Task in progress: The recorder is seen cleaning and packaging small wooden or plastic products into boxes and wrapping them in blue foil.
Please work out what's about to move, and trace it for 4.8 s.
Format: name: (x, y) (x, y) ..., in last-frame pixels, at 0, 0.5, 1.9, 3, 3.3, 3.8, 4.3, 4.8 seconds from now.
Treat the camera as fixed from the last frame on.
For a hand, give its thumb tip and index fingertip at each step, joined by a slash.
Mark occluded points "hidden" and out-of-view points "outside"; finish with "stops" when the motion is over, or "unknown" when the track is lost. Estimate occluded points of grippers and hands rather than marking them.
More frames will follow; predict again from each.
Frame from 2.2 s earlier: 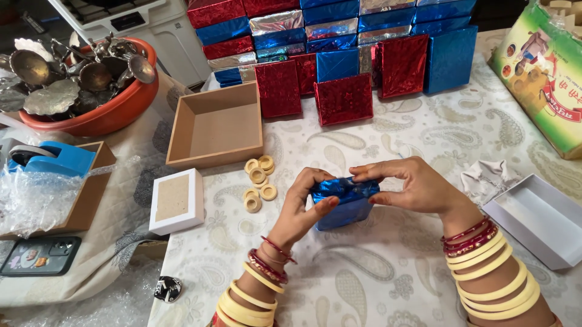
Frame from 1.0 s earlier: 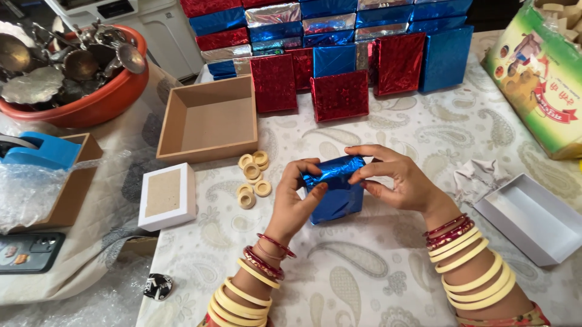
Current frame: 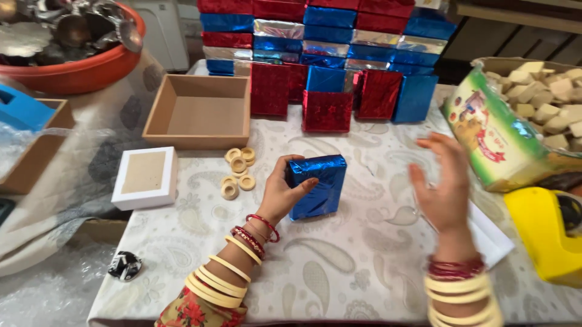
blue foil-wrapped box: (316, 186) (326, 185) (313, 179) (312, 170) (322, 156) (324, 165) (320, 172) (319, 174)
left hand: (316, 181)/(303, 160) (322, 183)/(307, 158) (311, 168)/(294, 160) (312, 164)/(291, 156) (303, 171)/(288, 142) (273, 156)/(279, 138) (298, 161)/(287, 149) (286, 157)/(273, 153)
right hand: (413, 166)/(421, 144) outside outside (327, 167)/(332, 146) (335, 161)/(336, 149) (353, 152)/(360, 135) (350, 149)/(347, 137) (350, 170)/(351, 184)

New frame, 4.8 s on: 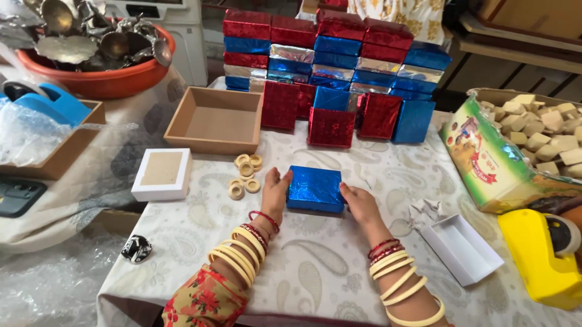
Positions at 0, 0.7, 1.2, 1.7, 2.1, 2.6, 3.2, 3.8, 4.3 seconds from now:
blue foil-wrapped box: (315, 189) (289, 128) (281, 119) stops
open white cardboard box: (460, 249) (460, 249) (460, 249) (460, 249) (461, 241) (463, 232) (378, 227) (378, 219) (339, 195)
crumpled white cloth: (425, 213) (425, 213) (425, 213) (425, 213) (425, 213) (425, 213) (433, 213) (430, 202) hidden
left hand: (285, 170)/(274, 166) (295, 178)/(283, 172) (296, 180)/(285, 171) (288, 176)/(288, 173) (283, 175)/(282, 174) (292, 182)/(292, 179) (325, 200)/(317, 185) (365, 247)/(355, 198) (345, 218)/(319, 162)
right hand: (343, 187)/(344, 200) (304, 128)/(318, 111) (290, 93)/(304, 69) (353, 238)/(346, 210) (396, 242)/(387, 204) (436, 248)/(437, 217) (438, 218)/(439, 198) (436, 207)/(437, 197) (340, 217)/(340, 211)

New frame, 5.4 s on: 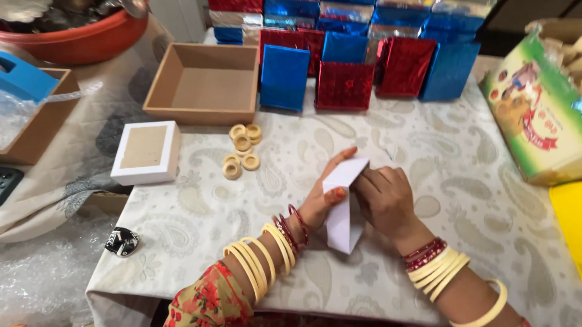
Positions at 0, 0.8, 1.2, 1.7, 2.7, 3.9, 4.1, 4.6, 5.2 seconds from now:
open white cardboard box: (347, 204) (338, 189) (348, 206) (342, 198) (355, 185) (355, 157) (362, 160) (358, 156) (356, 167)
crumpled white cloth: hidden (349, 177) hidden hidden hidden hidden (368, 176) (359, 182) (336, 185)
left hand: (340, 194)/(353, 147) (335, 180)/(340, 135) (342, 178)/(363, 168) (344, 198)/(348, 146) (362, 197)/(368, 142) (364, 192)/(361, 169) (368, 200)/(367, 181) (359, 195)/(361, 172) (323, 152)/(336, 153)
right hand: (358, 189)/(353, 179) (348, 200)/(344, 186) (353, 189)/(356, 180) (343, 222)/(334, 210) (343, 207)/(343, 185) (364, 179)/(360, 176) (371, 171)/(365, 167) (362, 186)/(351, 179) (346, 204)/(327, 200)

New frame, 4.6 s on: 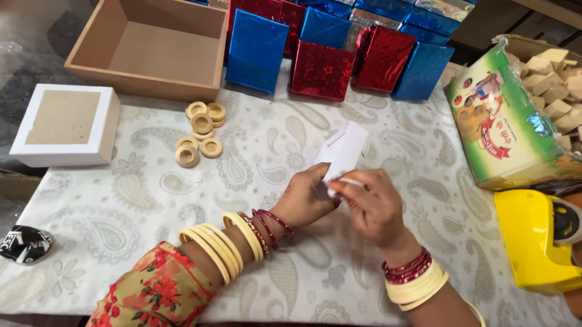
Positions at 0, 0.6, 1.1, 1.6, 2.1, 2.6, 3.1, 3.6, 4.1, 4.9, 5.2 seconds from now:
open white cardboard box: (342, 156) (335, 167) (328, 173) (333, 168) (341, 165) (326, 171) (327, 167) (326, 162) (322, 151) (319, 169) (360, 167)
crumpled white cloth: (342, 185) (314, 186) (346, 150) (364, 172) (322, 185) (337, 147) (335, 185) (322, 187) (368, 159) (318, 205) (391, 155)
left hand: (339, 199)/(342, 174) (301, 147)/(313, 149) (303, 143)/(323, 153) (299, 139)/(316, 146) (303, 140)/(323, 151) (304, 142)/(322, 149) (290, 132)/(309, 146) (286, 144)/(295, 142) (296, 133)/(301, 131) (303, 152)/(321, 133) (333, 208)/(348, 199)
right hand: (345, 190)/(334, 182) (323, 207)/(303, 202) (342, 163)/(331, 152) (371, 180)/(363, 174) (329, 206)/(315, 206) (338, 155)/(329, 146) (343, 202)/(333, 207) (322, 203)/(315, 206) (372, 166)/(370, 160) (320, 218)/(319, 213) (393, 162)/(392, 157)

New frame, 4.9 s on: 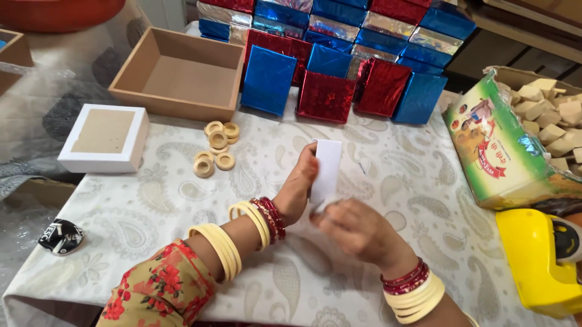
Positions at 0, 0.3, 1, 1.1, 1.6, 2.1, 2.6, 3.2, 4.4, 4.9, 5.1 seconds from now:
open white cardboard box: (326, 174) (363, 174) (353, 179) (350, 178) (354, 194) (349, 182) (353, 183) (348, 182) (325, 204) (336, 218) (328, 204)
crumpled white cloth: (324, 207) (390, 163) (389, 160) (370, 174) (386, 168) (368, 181) (349, 194) hidden (335, 197) hidden hidden
left hand: (311, 158)/(327, 143) (338, 213)/(351, 203) (344, 217)/(355, 193) (341, 216)/(351, 194) (345, 229)/(359, 219) (335, 217)/(351, 183) (341, 218)/(352, 192) (318, 195)/(333, 175) (318, 167)/(350, 164) (339, 182)/(361, 169) (326, 179)/(349, 150)
right hand: (325, 219)/(325, 213) (392, 170)/(391, 164) (392, 171)/(389, 168) (367, 187)/(364, 185) (393, 174)/(389, 169) (369, 176)/(359, 171) (359, 187)/(347, 178) (391, 172)/(376, 163) (346, 209)/(340, 199) (355, 199)/(351, 185) (345, 203)/(346, 193)

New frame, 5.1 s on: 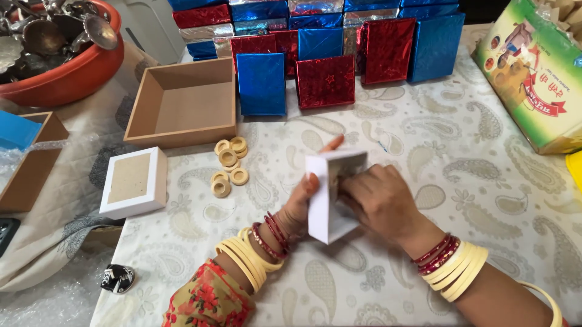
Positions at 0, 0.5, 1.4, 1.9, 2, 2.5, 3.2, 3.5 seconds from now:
open white cardboard box: (335, 195) (346, 206) (351, 197) (335, 189) (326, 189) (354, 201) (353, 176) (353, 176)
crumpled white cloth: hidden hidden hidden hidden (341, 200) (375, 185) (419, 166) (428, 154)
left hand: (310, 179)/(340, 137) (328, 184)/(355, 148) (362, 231)/(346, 163) (344, 225)/(330, 160) (314, 194)/(321, 141) (361, 217)/(353, 157) (267, 143)/(236, 122) (290, 138)/(273, 111)
right hand: (349, 192)/(348, 181) (355, 184)/(349, 173) (345, 208)/(346, 183) (337, 226)/(324, 203) (345, 218)/(340, 210) (353, 203)/(350, 183) (434, 165)/(418, 156) (445, 152)/(430, 146)

